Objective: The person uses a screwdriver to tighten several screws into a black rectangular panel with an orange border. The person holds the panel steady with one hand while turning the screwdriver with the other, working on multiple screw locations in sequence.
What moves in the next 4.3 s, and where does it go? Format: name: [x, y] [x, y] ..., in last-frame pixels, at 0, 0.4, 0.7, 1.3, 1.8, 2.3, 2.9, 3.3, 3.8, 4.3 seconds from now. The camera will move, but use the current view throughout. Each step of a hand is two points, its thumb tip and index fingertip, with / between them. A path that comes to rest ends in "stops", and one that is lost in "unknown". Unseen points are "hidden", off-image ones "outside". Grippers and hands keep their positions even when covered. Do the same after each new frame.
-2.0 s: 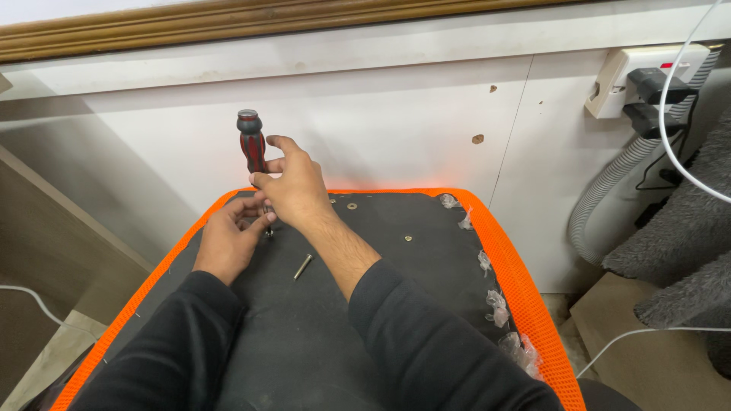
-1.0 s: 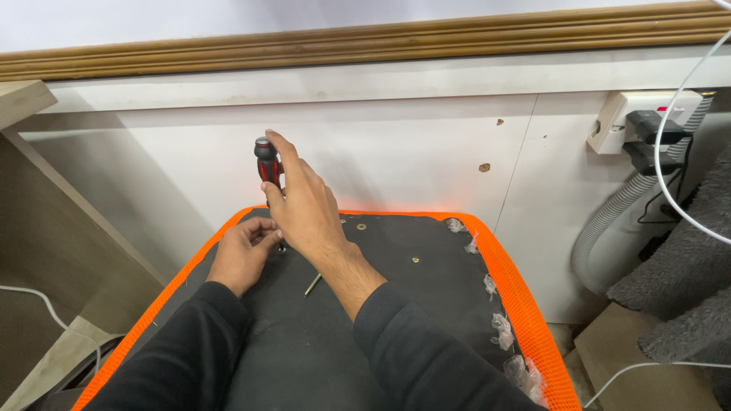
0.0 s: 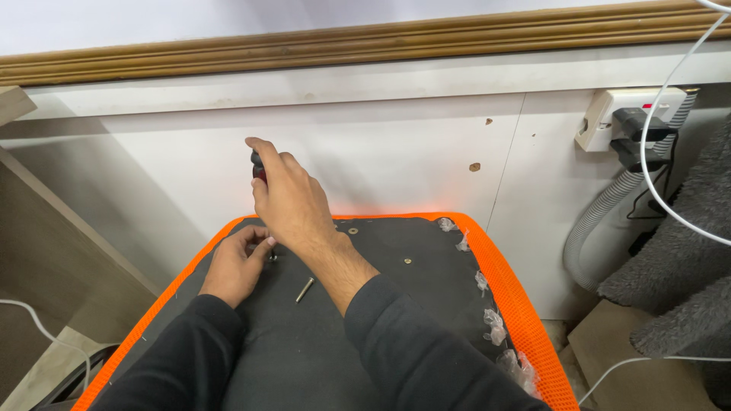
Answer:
red and black screwdriver: [259, 176] [245, 176] [245, 180] [253, 175] [259, 172] [267, 179] [264, 184] [266, 183] [259, 185] [260, 189]
left hand: [272, 240]/[271, 240] [271, 244]/[270, 241] [274, 252]/[261, 246] [276, 262]/[266, 245] [277, 255]/[269, 250] [276, 251]/[271, 247] [276, 247]/[271, 243] stops
right hand: [255, 181]/[253, 139] [249, 186]/[242, 146] [241, 191]/[239, 148] [251, 187]/[255, 144] [264, 185]/[263, 137] [265, 190]/[288, 150] [264, 203]/[272, 180] [260, 203]/[272, 185] [261, 201]/[269, 185] [255, 206]/[268, 188]

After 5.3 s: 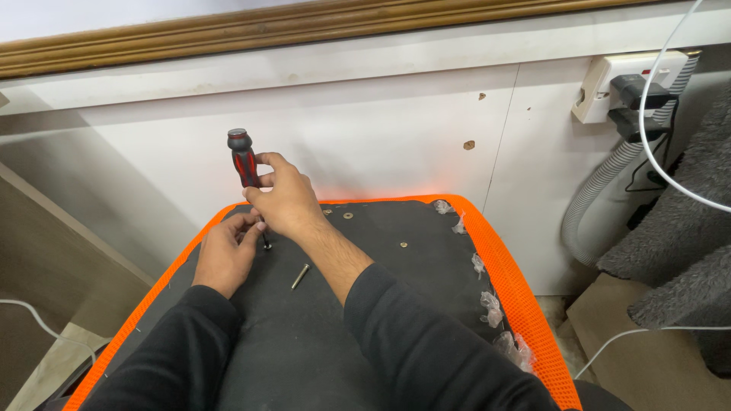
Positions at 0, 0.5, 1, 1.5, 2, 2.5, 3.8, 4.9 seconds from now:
right hand: [248, 193]/[257, 159] [244, 194]/[255, 165] [247, 194]/[257, 160] [253, 197]/[259, 161] [254, 198]/[259, 163] [254, 200]/[261, 165] [254, 200]/[263, 177] [255, 199]/[258, 173]

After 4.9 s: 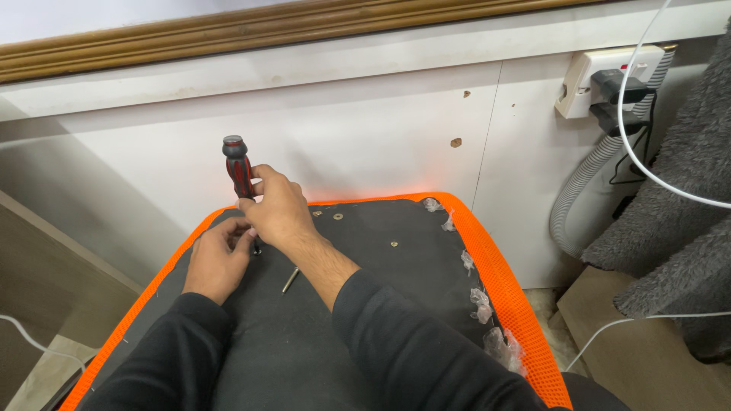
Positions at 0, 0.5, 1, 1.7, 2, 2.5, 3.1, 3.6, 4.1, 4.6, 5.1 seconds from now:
red and black screwdriver: [241, 180] [243, 180] [241, 181] [248, 171] [250, 172] [250, 172] [244, 174] [245, 177] [242, 176] [262, 170] [350, 157]
left hand: [253, 231]/[252, 228] [260, 240]/[252, 232] [253, 234]/[253, 230] [264, 252]/[249, 256] [263, 251]/[252, 252] [264, 245]/[254, 245] [250, 233]/[244, 232] [250, 236]/[246, 235] [249, 233]/[245, 234] [258, 232]/[252, 222] [285, 252]/[266, 219]
right hand: [242, 202]/[245, 176] [243, 202]/[250, 174] [240, 200]/[253, 137] [247, 186]/[252, 128] [241, 186]/[248, 132] [243, 182]/[247, 131] [236, 184]/[241, 134] [232, 186]/[243, 141] [234, 187]/[240, 137] [252, 177]/[269, 135] [339, 146]/[372, 123]

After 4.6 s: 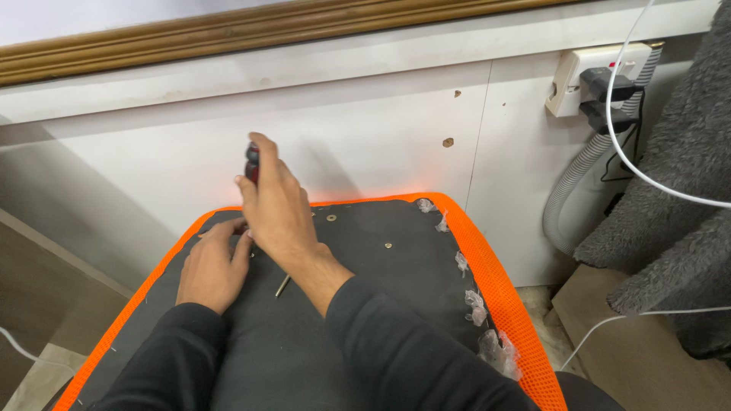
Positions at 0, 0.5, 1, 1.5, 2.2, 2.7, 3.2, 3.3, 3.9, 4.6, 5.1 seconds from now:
red and black screwdriver: [251, 171] [341, 157] [348, 163] [405, 166] [408, 166] [395, 171] [398, 177] [399, 176] [392, 171] [389, 172] [388, 176]
long silver screw: [282, 285] [282, 285] hidden hidden hidden hidden hidden hidden hidden hidden [340, 214]
left hand: [248, 234]/[242, 224] [276, 254]/[257, 221] [294, 277]/[287, 282] [368, 260]/[367, 256] [378, 249]/[387, 245] [394, 248]/[391, 244] [397, 249]/[387, 256] [397, 247]/[387, 254] [399, 249]/[388, 247] [398, 241]/[393, 245] [403, 241]/[391, 247]
right hand: [240, 179]/[257, 136] [330, 147]/[363, 123] [321, 151]/[324, 160] [378, 153]/[381, 163] [378, 154]/[383, 160] [368, 165]/[371, 169] [369, 175]/[385, 174] [372, 179]/[389, 178] [373, 183]/[394, 154] [373, 184]/[387, 167] [372, 184]/[385, 164]

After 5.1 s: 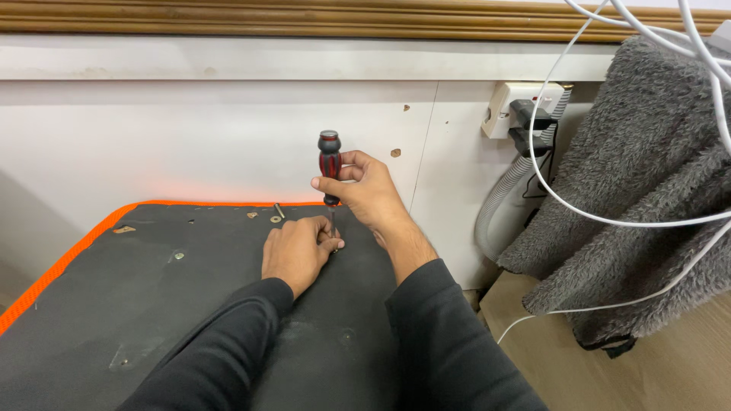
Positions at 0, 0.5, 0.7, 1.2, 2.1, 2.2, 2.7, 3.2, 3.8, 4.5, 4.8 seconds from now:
long silver screw: [280, 211] [306, 208] stops
left hand: [343, 240]/[331, 246] [333, 232]/[335, 230] [333, 234]/[334, 235] [337, 234]/[330, 241] [337, 242]/[331, 239] [337, 241]/[331, 237] [333, 236]/[332, 233] [338, 239]/[328, 234] [336, 238]/[328, 235] [333, 240]/[334, 234] [333, 239]/[328, 237]
right hand: [315, 182]/[328, 163] [320, 180]/[333, 162] [322, 178]/[336, 158] [314, 174]/[334, 163] [328, 175]/[349, 154] [328, 178]/[345, 157] [320, 178]/[336, 158] [318, 175]/[336, 159] [320, 179]/[334, 161] [322, 173]/[330, 165] [324, 175]/[340, 163]

